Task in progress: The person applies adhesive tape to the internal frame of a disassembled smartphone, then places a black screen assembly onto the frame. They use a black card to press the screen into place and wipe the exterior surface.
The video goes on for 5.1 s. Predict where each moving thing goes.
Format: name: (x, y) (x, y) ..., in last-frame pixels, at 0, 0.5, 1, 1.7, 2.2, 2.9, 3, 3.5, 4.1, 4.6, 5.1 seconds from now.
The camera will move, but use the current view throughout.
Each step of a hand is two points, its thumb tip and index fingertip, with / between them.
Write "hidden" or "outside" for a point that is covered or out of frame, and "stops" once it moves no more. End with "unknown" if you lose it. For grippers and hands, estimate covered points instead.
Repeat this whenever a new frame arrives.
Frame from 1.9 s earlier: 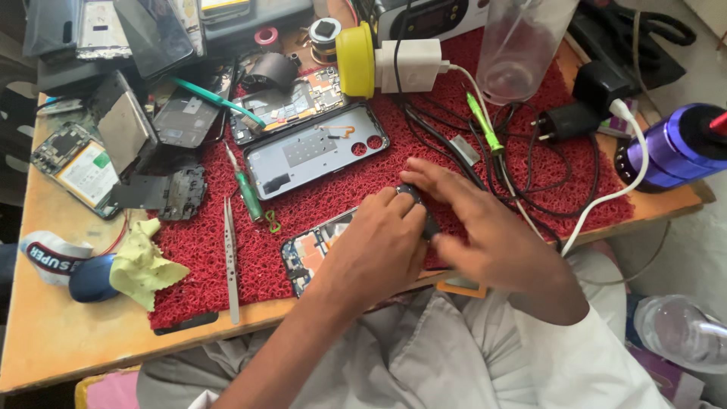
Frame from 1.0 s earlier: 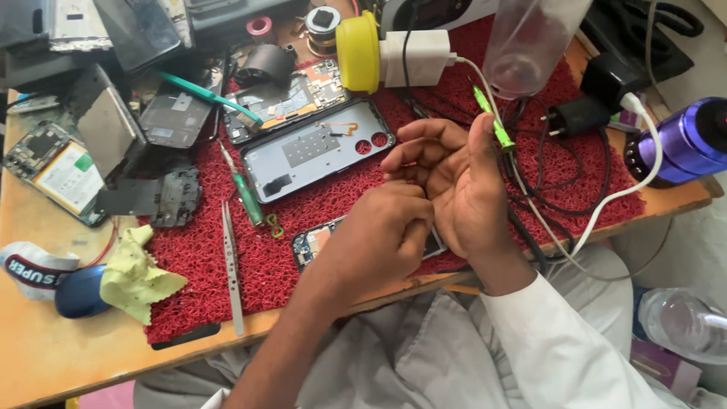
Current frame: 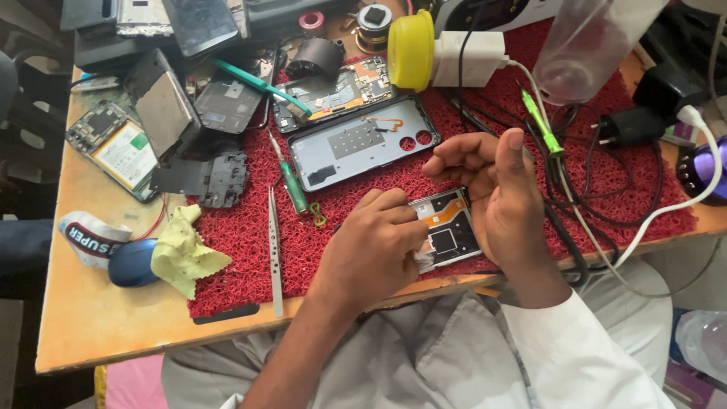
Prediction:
smartphone frame with screen and orange flex cables: (418, 235) (418, 238) (417, 241) (415, 241) (409, 253) (398, 267) (398, 267) (398, 267) (386, 273) (394, 260) (413, 241)
clear plastic adhesive film: (423, 257) (412, 253) (388, 246) (371, 232) (385, 216) (468, 199) (547, 169) outside stops
left hand: (410, 255)/(408, 252) (392, 241)/(389, 245) (369, 229)/(366, 230) (360, 226)/(354, 228) (337, 217)/(324, 222) (382, 320)/(389, 294) (346, 328)/(352, 306) (310, 342)/(293, 280) (371, 333)/(314, 251) (360, 313)/(321, 229) (354, 269)/(327, 208)
right hand: (527, 133)/(445, 152) (513, 139)/(437, 162) (503, 143)/(432, 168) (379, 276)/(371, 236) (396, 252)/(372, 212) (487, 254)/(494, 224) (583, 240)/(586, 230) (629, 230)/(605, 229) (393, 318)/(370, 267) (436, 302)/(407, 219) (433, 297)/(449, 220)

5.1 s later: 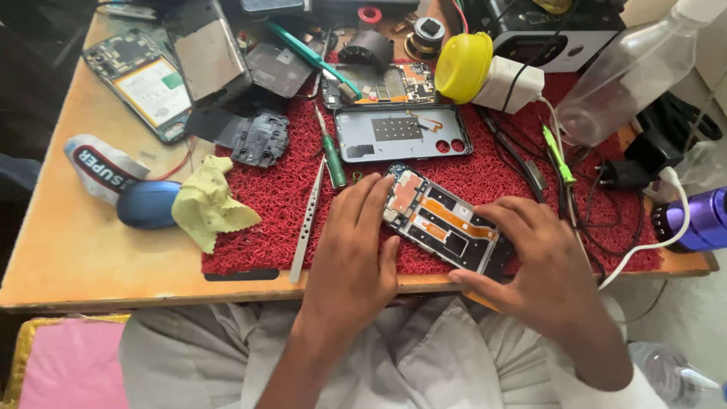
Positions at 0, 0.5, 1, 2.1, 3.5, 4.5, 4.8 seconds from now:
smartphone frame with screen and orange flex cables: (446, 224) (439, 221) (438, 220) (448, 224) (433, 222) (429, 226) (427, 225)
left hand: (393, 241)/(385, 176) (397, 235)/(384, 181) (399, 235)/(384, 180) (400, 238)/(384, 184) (398, 234)/(371, 166) stops
right hand: (456, 277)/(481, 209) (461, 249)/(448, 229) (454, 245)/(437, 233) (541, 179)/(533, 160) (420, 200)/(413, 209) (422, 200)/(415, 210) (416, 203)/(406, 208)

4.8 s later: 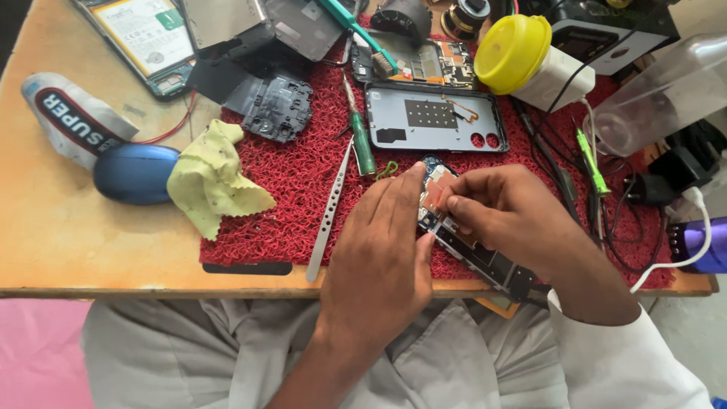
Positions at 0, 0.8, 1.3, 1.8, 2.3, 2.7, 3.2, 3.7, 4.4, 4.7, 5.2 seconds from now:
smartphone frame with screen and orange flex cables: (468, 235) (473, 235) (470, 234) (471, 236) (475, 239) (484, 235) (488, 233) stops
left hand: (429, 242)/(419, 165) (430, 240)/(418, 164) (429, 239)/(417, 165) (430, 238)/(420, 164) (434, 241)/(423, 167) (433, 241)/(427, 168) (432, 240)/(429, 173) (431, 241)/(432, 172) (430, 238)/(429, 189) stops
right hand: (448, 205)/(434, 208) (447, 203)/(438, 210) (449, 200)/(443, 210) (460, 231)/(439, 208) (454, 225)/(443, 206) (476, 223)/(474, 215) (499, 244)/(488, 238) (496, 239)/(495, 240) (499, 238)/(502, 240) (505, 238)/(510, 240) (495, 253)/(481, 239)

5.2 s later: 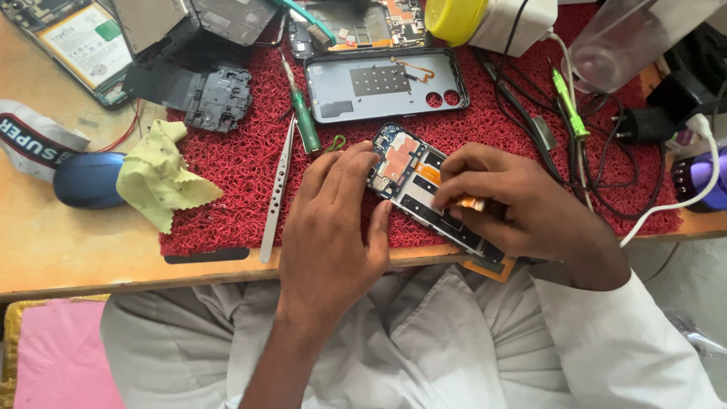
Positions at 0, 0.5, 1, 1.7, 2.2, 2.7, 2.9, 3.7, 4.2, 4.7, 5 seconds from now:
smartphone frame with screen and orange flex cables: (437, 193) (438, 190) (438, 190) (437, 191) (437, 190) (446, 194) (447, 191) (446, 190) (447, 196) (409, 243) (424, 212)
left hand: (383, 207)/(371, 156) (382, 207)/(375, 154) (378, 207)/(376, 149) (377, 207)/(372, 148) (377, 206)/(372, 150) (461, 217)/(447, 200) (451, 204)/(448, 199) (445, 201)/(440, 200) (451, 202)/(442, 204) (432, 243)/(427, 228) (428, 156)/(422, 144)
right hand: (460, 217)/(442, 204) (459, 224)/(445, 205) (472, 220)/(461, 211) (498, 224)/(481, 215) (496, 225)/(484, 217) (478, 205)/(462, 166) (475, 216)/(460, 165) (469, 216)/(473, 171) (471, 223)/(476, 188) (454, 264)/(460, 256) (463, 200)/(467, 188)

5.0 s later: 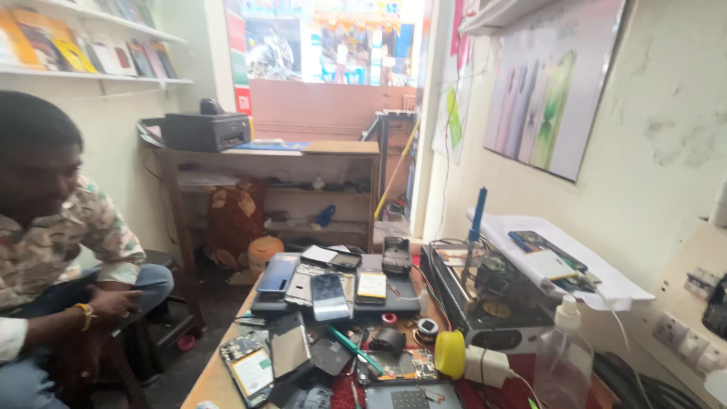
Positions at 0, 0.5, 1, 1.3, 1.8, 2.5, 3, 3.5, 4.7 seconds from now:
smartphone frame with screen and orange flex cables: outside (439, 369) (440, 364) (439, 367) (438, 369) (442, 370) (443, 367) stops
small black square sticker: hidden hidden hidden hidden (455, 391) (508, 327) (551, 275) (563, 251) (561, 267)
left hand: (423, 369)/(418, 360) (442, 374)/(441, 369) (443, 369)/(442, 368) (441, 370)/(439, 370) (439, 368)/(438, 369) (441, 367)/(440, 368) (443, 362)/(439, 365) (446, 363)/(442, 364) (450, 364)/(444, 361)
right hand: (459, 408)/(461, 396) (462, 404)/(458, 385) (460, 397)/(460, 382) (460, 399)/(458, 383) (469, 407)/(463, 391) outside/(485, 404) (570, 277)/(564, 272) (561, 252)/(572, 254) (590, 286)/(606, 259)

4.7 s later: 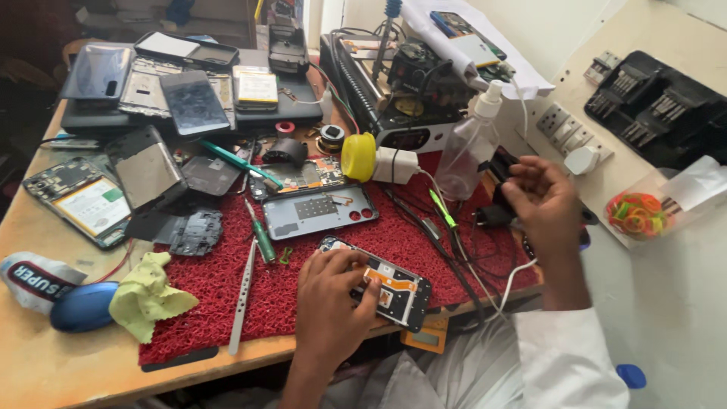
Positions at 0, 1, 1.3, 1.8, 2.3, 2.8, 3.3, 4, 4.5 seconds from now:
smartphone frame with screen and orange flex cables: (373, 282) (377, 284) (374, 287) (374, 290) (363, 287) (377, 265) (361, 260) (340, 271) (330, 272)
left hand: (375, 280)/(368, 277) (378, 283)/(369, 287) (382, 287)/(374, 286) (376, 287)/(377, 290) (317, 298)/(324, 290) (332, 288)/(314, 259) (359, 272)/(302, 225) (329, 267)/(309, 231) (319, 275)/(302, 228)
right hand: (506, 185)/(522, 158) (428, 275)/(420, 259) (395, 311)/(382, 289) (391, 316)/(389, 295) (367, 333)/(374, 264) (387, 301)/(393, 258) (389, 298)/(383, 245) (370, 274)/(361, 273) (439, 227)/(435, 218)

